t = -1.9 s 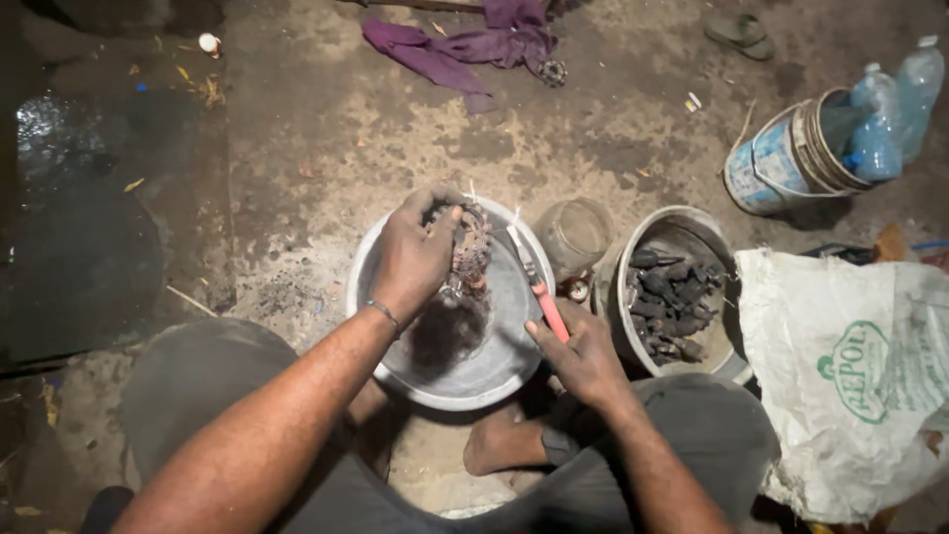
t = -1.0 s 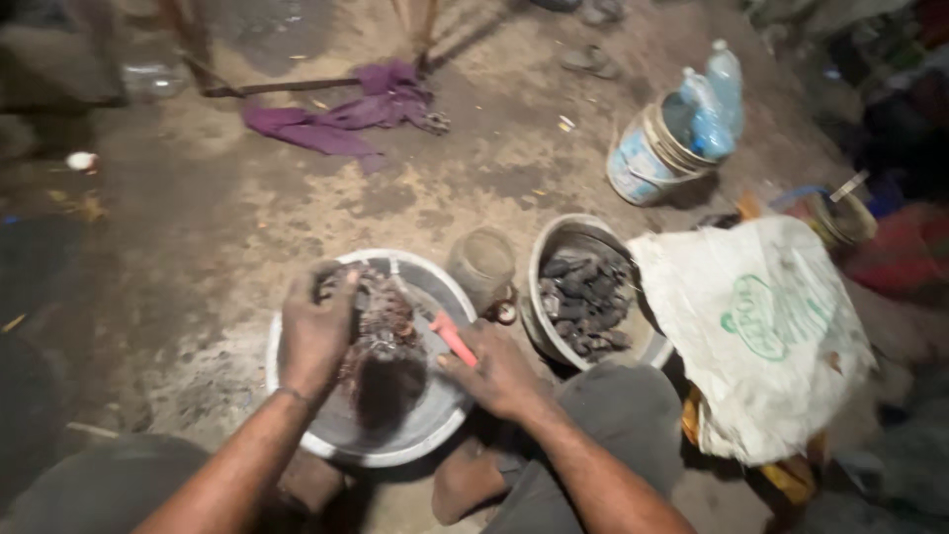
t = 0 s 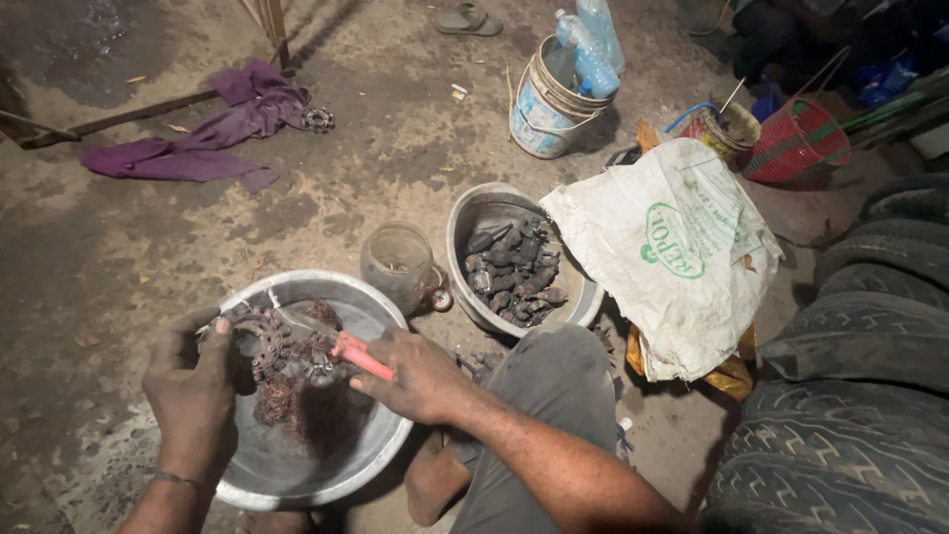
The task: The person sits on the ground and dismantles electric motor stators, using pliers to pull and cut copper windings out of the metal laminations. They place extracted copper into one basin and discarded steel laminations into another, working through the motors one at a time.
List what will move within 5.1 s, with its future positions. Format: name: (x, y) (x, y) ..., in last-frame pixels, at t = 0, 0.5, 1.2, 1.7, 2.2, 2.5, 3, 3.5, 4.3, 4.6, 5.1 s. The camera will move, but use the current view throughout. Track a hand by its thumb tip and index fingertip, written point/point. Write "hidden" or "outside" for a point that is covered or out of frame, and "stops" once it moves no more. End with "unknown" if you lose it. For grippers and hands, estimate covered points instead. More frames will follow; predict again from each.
motor stator with copper windings: (258, 347) (231, 344) (318, 340) (330, 362) (344, 362) (365, 366) (347, 368) (346, 369) (350, 378) (343, 355) (328, 349)
red-handled pliers: (341, 344) (414, 332) (420, 445) stops
left hand: (226, 328)/(220, 314) (199, 327)/(210, 315) (329, 347)/(301, 294) (342, 370)/(316, 307) (352, 372)/(341, 313) (354, 368)/(356, 328) (343, 355)/(340, 318) (338, 355)/(339, 325) (338, 361)/(342, 327) (329, 352)/(326, 318) (314, 344)/(305, 310)
right hand: (359, 388)/(371, 363) (417, 366)/(427, 354) (413, 376)/(420, 363) (351, 363)/(352, 346) (372, 336)/(373, 330) (376, 334)/(376, 345) (358, 354)/(361, 338) (366, 345)/(364, 318) (363, 353)/(353, 338) (362, 341)/(372, 331) (349, 373)/(352, 362)

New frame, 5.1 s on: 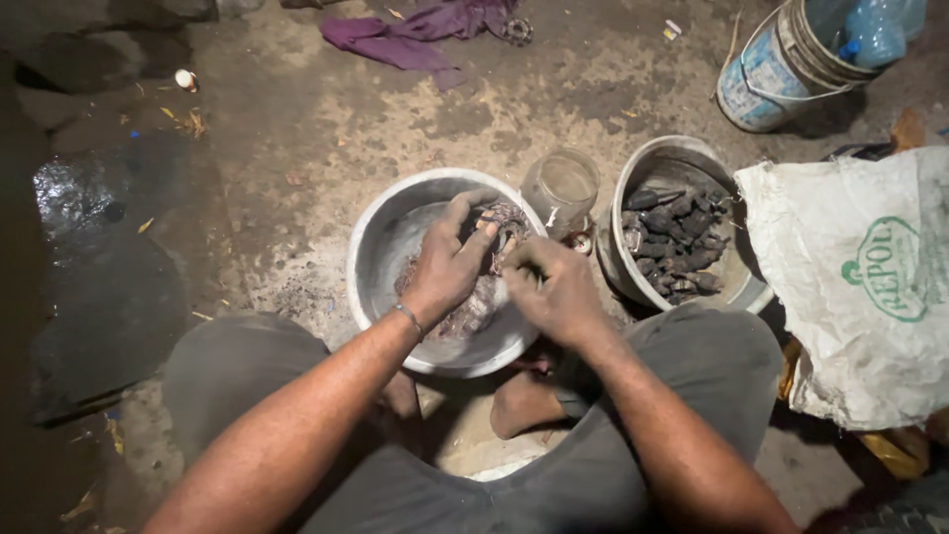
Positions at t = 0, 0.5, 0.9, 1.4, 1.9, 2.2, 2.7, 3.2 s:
motor stator with copper windings: (501, 237) (511, 240) (527, 231) (503, 252) (501, 253) (497, 250) (501, 257) (494, 266)
left hand: (492, 228)/(492, 195) (495, 222)/(495, 195) (521, 253)/(511, 165) (467, 199)/(517, 219) (494, 220)/(511, 215) (493, 220)/(489, 211) (478, 219)/(494, 216) (504, 237)/(509, 229)
right hand: (513, 266)/(517, 258) (535, 239)/(527, 230) (564, 232)/(557, 225) (530, 249)/(523, 241) (542, 250)/(556, 232) (537, 266)/(535, 231) (541, 262)/(535, 243) (525, 263)/(525, 249)

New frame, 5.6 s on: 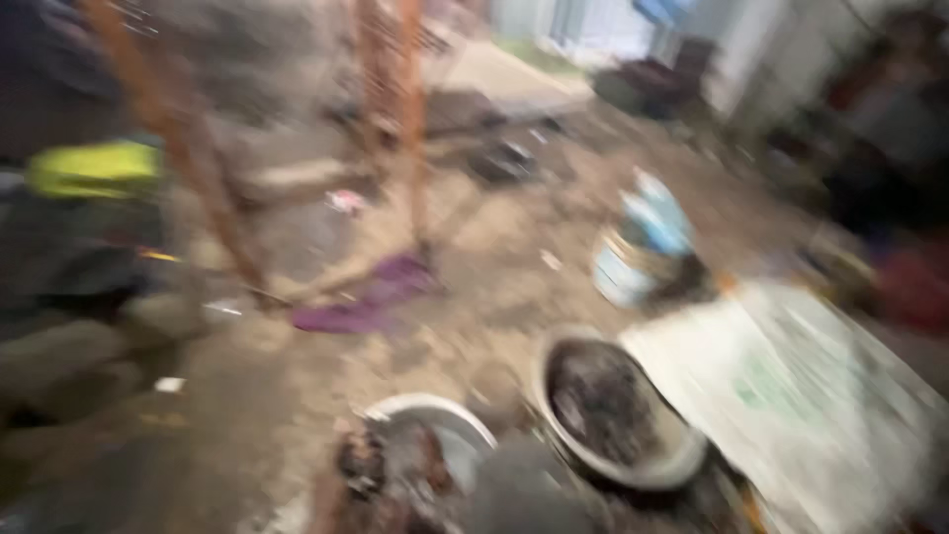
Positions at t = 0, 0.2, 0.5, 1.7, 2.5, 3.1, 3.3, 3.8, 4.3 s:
motor stator with copper windings: (360, 461) (353, 468) (352, 462) (351, 446) (384, 437) (387, 440) (383, 438) (391, 450) (377, 462)
red-handled pliers: hidden outside (645, 494) (625, 289) (508, 373) (467, 442) (464, 431) (473, 435) (468, 479)
left hand: (343, 421)/(355, 439) (335, 437)/(356, 447) (331, 429)/(367, 432) (329, 421)/(353, 428) (374, 408)/(376, 428) (369, 408)/(401, 413) (364, 404)/(401, 412) (383, 411)/(405, 429) (372, 420)/(392, 439)

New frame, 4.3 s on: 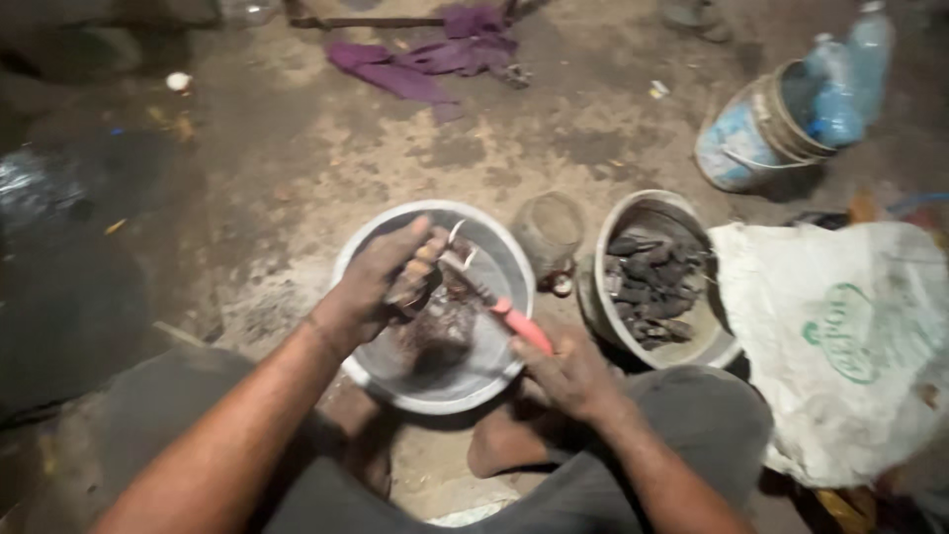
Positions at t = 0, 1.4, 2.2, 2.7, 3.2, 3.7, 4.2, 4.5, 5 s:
motor stator with copper windings: (418, 271) (427, 252) (408, 257) (417, 263) (417, 253) (427, 262) (435, 271) (434, 273) (432, 264)
red-handled pliers: (501, 307) (502, 288) (538, 292) (512, 300) (514, 305) (518, 298) (537, 268) (529, 266) (525, 271)
left hand: (424, 217)/(444, 249) (425, 210)/(451, 209) (400, 217)/(425, 227) (414, 220)/(428, 242) (389, 197)/(456, 219) (407, 209)/(456, 222) (415, 208)/(482, 250) (418, 208)/(478, 240) (429, 214)/(469, 250)
right hand: (522, 351)/(517, 329) (522, 330)/(523, 307) (519, 339)/(517, 301) (517, 345)/(526, 334) (532, 349)/(546, 343) (531, 347)/(524, 340) (547, 323)/(554, 290) (550, 325)/(554, 289) (560, 324)/(563, 292)

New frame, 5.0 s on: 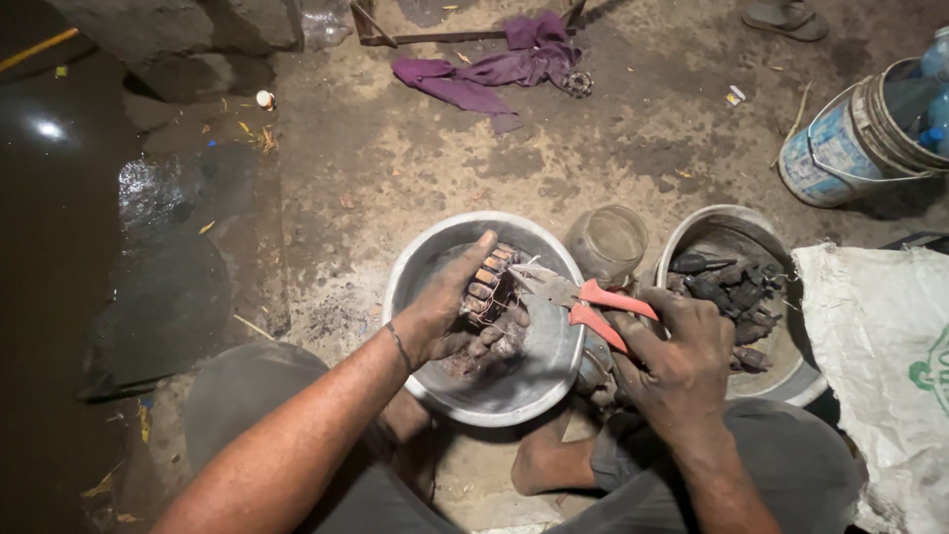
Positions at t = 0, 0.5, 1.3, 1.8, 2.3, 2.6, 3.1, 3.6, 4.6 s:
motor stator with copper windings: (488, 283) (502, 282) (449, 248) (447, 244) (511, 275) (515, 297) (522, 291) (519, 282) (511, 278)
red-handled pliers: (583, 301) (588, 305) (643, 300) (642, 357) (579, 413) stops
left hand: (487, 234)/(525, 270) (507, 250)/(516, 255) (425, 195)/(457, 220) (419, 199)/(457, 206) (511, 260)/(514, 233) (520, 288)/(518, 256) (522, 275)/(526, 253) (527, 276)/(521, 241) (520, 274)/(509, 238)
right hand: (617, 350)/(622, 318) (599, 356)/(613, 324) (629, 331)/(651, 316) (651, 383)/(670, 381) (605, 360)/(616, 341) (559, 332)/(563, 304) (564, 319)/(563, 305) (581, 311)/(580, 302) (580, 310)/(586, 304)

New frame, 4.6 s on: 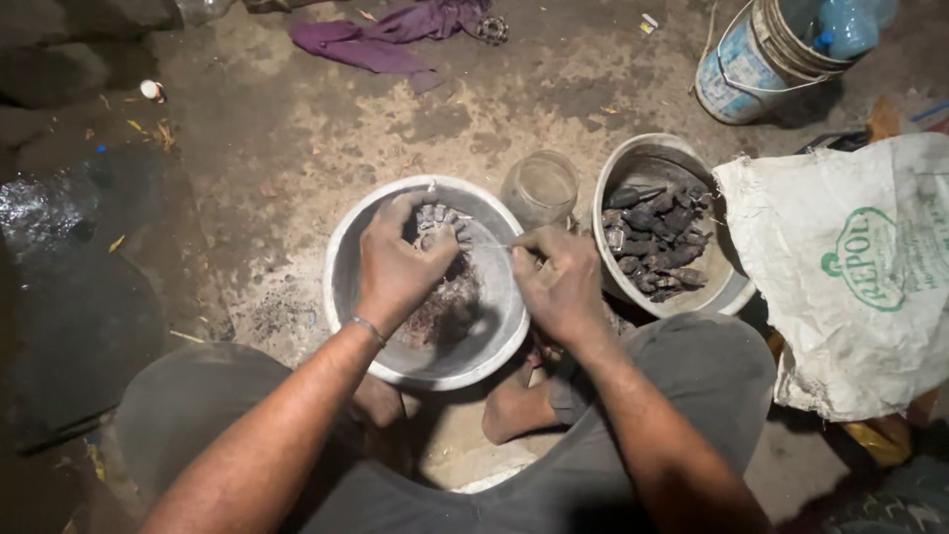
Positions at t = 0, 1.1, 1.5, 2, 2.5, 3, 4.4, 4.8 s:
right hand: (514, 254)/(519, 247) (509, 252)/(519, 248) (496, 270)/(493, 255) (514, 257)/(507, 241) (492, 270)/(489, 251) (508, 258)/(511, 253) (500, 261)/(503, 255) (495, 278)/(494, 254)

